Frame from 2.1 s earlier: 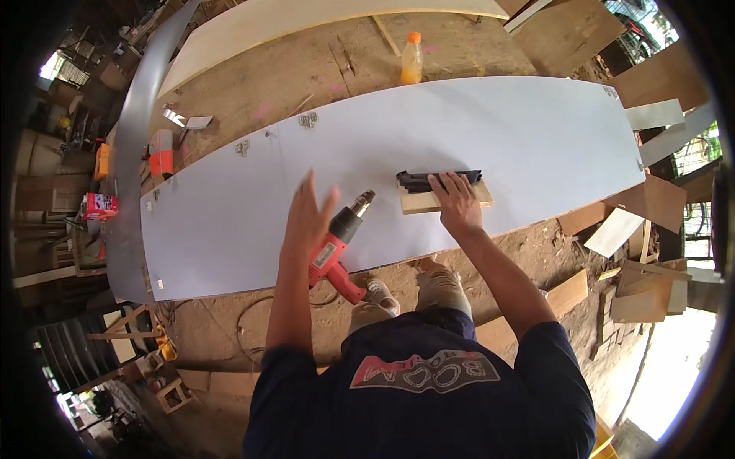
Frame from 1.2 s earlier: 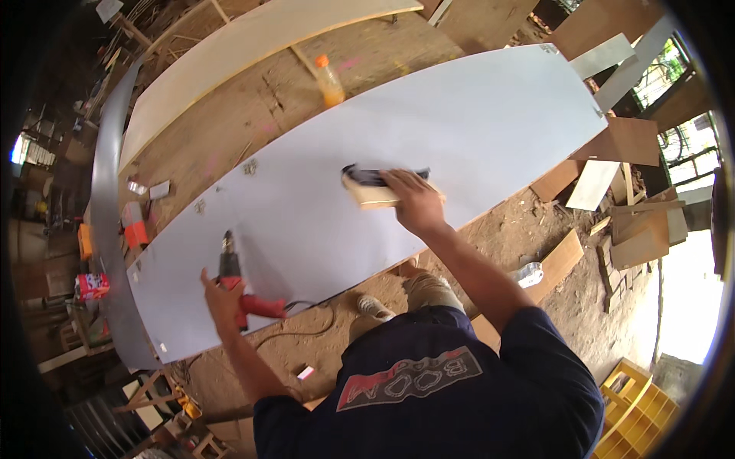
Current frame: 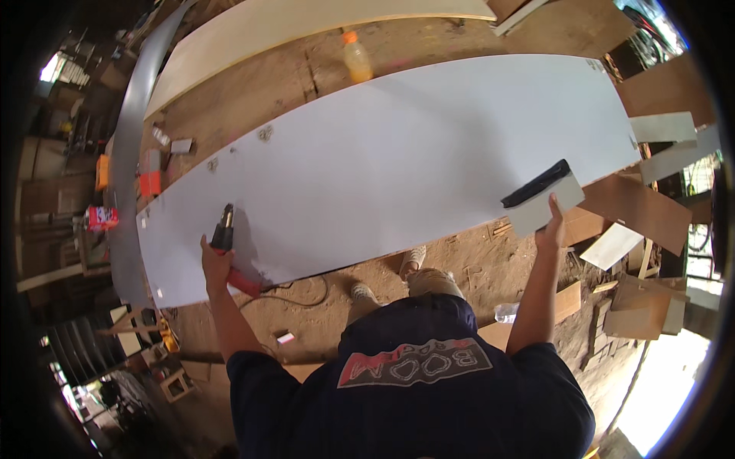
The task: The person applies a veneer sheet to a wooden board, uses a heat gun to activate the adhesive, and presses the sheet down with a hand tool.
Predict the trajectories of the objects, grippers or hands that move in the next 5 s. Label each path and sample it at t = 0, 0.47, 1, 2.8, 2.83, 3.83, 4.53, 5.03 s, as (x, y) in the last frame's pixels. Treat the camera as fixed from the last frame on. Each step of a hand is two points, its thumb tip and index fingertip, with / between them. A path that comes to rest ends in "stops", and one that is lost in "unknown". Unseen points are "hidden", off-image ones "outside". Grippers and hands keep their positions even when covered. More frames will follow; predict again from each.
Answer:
wooden pressing block with black cloth: (541, 199) (414, 245) (404, 217) (393, 160) (401, 175) (390, 137) (404, 188) (397, 151)
left hand: (231, 252)/(202, 235) (349, 264)/(335, 234) (389, 241)/(380, 208) (372, 171)/(366, 155) (377, 186)/(372, 170) (368, 151)/(365, 132) (382, 198)/(384, 167) (377, 162)/(373, 146)
right hand: (554, 197)/(551, 190) (416, 256)/(398, 237) (395, 226)/(388, 207) (375, 169)/(375, 162) (381, 183)/(381, 177) (373, 148)/(375, 141) (386, 198)/(388, 181) (381, 161)/(381, 153)

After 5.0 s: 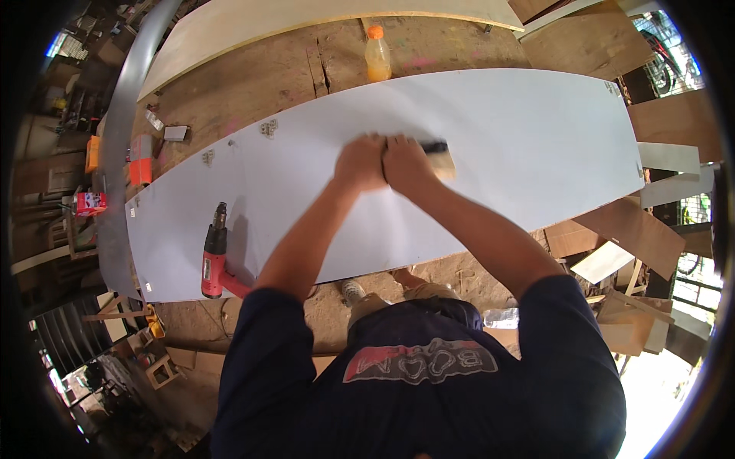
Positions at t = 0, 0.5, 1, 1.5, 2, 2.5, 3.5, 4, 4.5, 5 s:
red and black heat gun: (214, 259) (214, 259) (214, 259) (214, 259) (214, 259) (214, 259) (214, 259) (223, 242) (225, 243) (243, 237)
wooden pressing block with black cloth: (412, 161) (417, 219) (400, 127) (420, 232) (394, 122) (420, 242) (393, 180) (390, 178) (378, 180) (378, 180)
left hand: (390, 170)/(387, 153) (396, 221)/(398, 193) (381, 138)/(376, 117) (402, 237)/(402, 211) (373, 134)/(371, 113) (403, 246)/(401, 222) (361, 217)/(360, 171) (221, 249)/(200, 238) (234, 253)/(219, 246) (251, 253)/(235, 246)
right hand: (393, 168)/(394, 160) (398, 229)/(401, 208) (381, 136)/(382, 127) (404, 245)/(404, 223) (376, 133)/(376, 120) (407, 255)/(406, 236) (380, 187)/(377, 159) (347, 178)/(359, 142) (296, 251)/(293, 241) (293, 280)/(306, 279)

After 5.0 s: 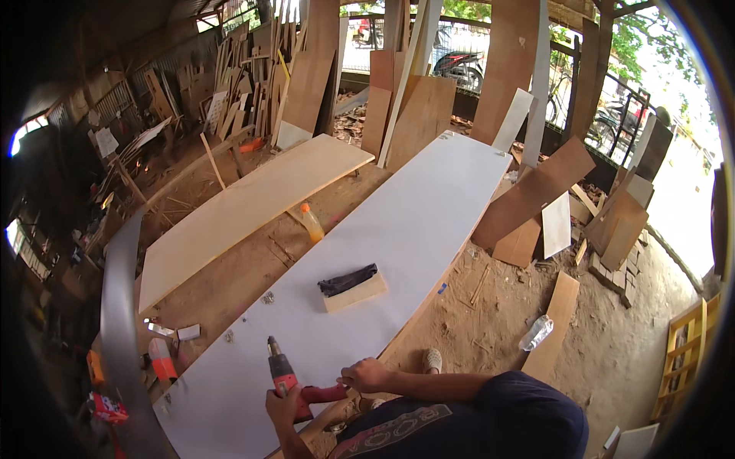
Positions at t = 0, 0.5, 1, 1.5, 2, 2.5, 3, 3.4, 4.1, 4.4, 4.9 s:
red and black heat gun: (285, 380) (325, 353) (414, 339) (442, 342) (443, 331) (445, 333) (447, 333) (443, 335) (432, 325) stops
left hand: (297, 389)/(281, 396) (337, 359)/(315, 367) (357, 365)/(343, 358) (331, 364)/(325, 370) (332, 365)/(325, 376) (334, 366)/(331, 369) (339, 364)/(329, 373) stops
right hand: (340, 383)/(349, 379) (365, 376)/(354, 357) (422, 369)/(427, 346) (450, 364)/(453, 360) (452, 351)/(454, 353) (451, 353)/(454, 354) (453, 354)/(455, 354) (450, 354)/(453, 354) (438, 347)/(442, 348) (434, 344)/(437, 342) (433, 346)/(437, 346)

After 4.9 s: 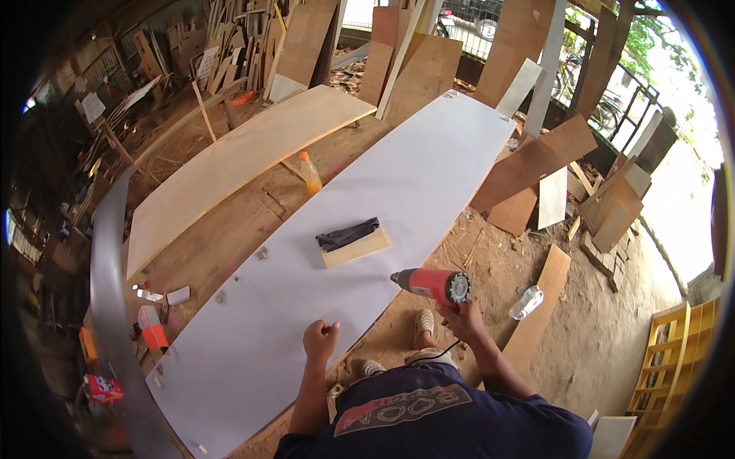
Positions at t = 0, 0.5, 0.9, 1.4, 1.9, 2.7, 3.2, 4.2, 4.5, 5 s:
red and black heat gun: (433, 285) (423, 282) (412, 275) (421, 277) (404, 258) (426, 278) (396, 242) (403, 242) (381, 229) (410, 249)
wooden pressing block with black cloth: (353, 242) (353, 242) (353, 242) (353, 242) (353, 242) (353, 242) (353, 242) (353, 242) (338, 233) (328, 232)
right hand: (438, 307)/(442, 308) (428, 305)/(434, 300) (417, 299)/(423, 291) (426, 298)/(431, 294) (412, 278)/(418, 276) (433, 298)/(438, 290) (405, 261)/(414, 258) (412, 263)/(419, 259) (391, 247)/(400, 241) (420, 268)/(427, 260)

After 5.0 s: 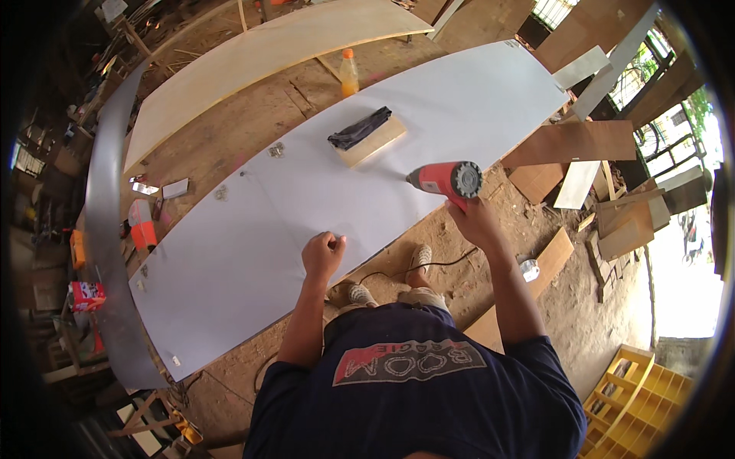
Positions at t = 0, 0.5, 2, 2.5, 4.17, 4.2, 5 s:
red and black heat gun: (443, 179) (448, 220) (436, 196) (423, 181) (412, 164) (409, 160) (442, 200)
right hand: (450, 202)/(457, 196) (456, 245)/(461, 234) (444, 222)/(450, 213) (428, 207)/(434, 203) (418, 190)/(426, 183) (414, 185)/(422, 177) (450, 225)/(453, 216)

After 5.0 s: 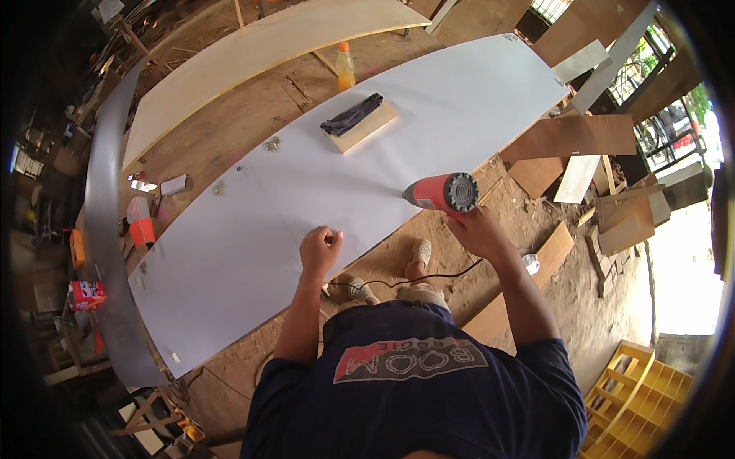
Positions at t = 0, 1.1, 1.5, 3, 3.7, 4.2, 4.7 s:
red and black heat gun: (440, 193) (398, 138) (404, 155) (449, 172) (450, 184) (322, 229) (302, 239)
left hand: (341, 233)/(329, 242) (341, 232)/(329, 242) (342, 232)/(330, 241) (342, 232)/(329, 242) (345, 239)/(334, 245) (307, 246)/(328, 229) (307, 235)/(309, 238)
right hand: (448, 218)/(451, 209) (404, 164)/(413, 152) (413, 181)/(420, 173) (457, 196)/(462, 191) (465, 216)/(458, 205) (356, 253)/(345, 246) (365, 172)/(345, 153)

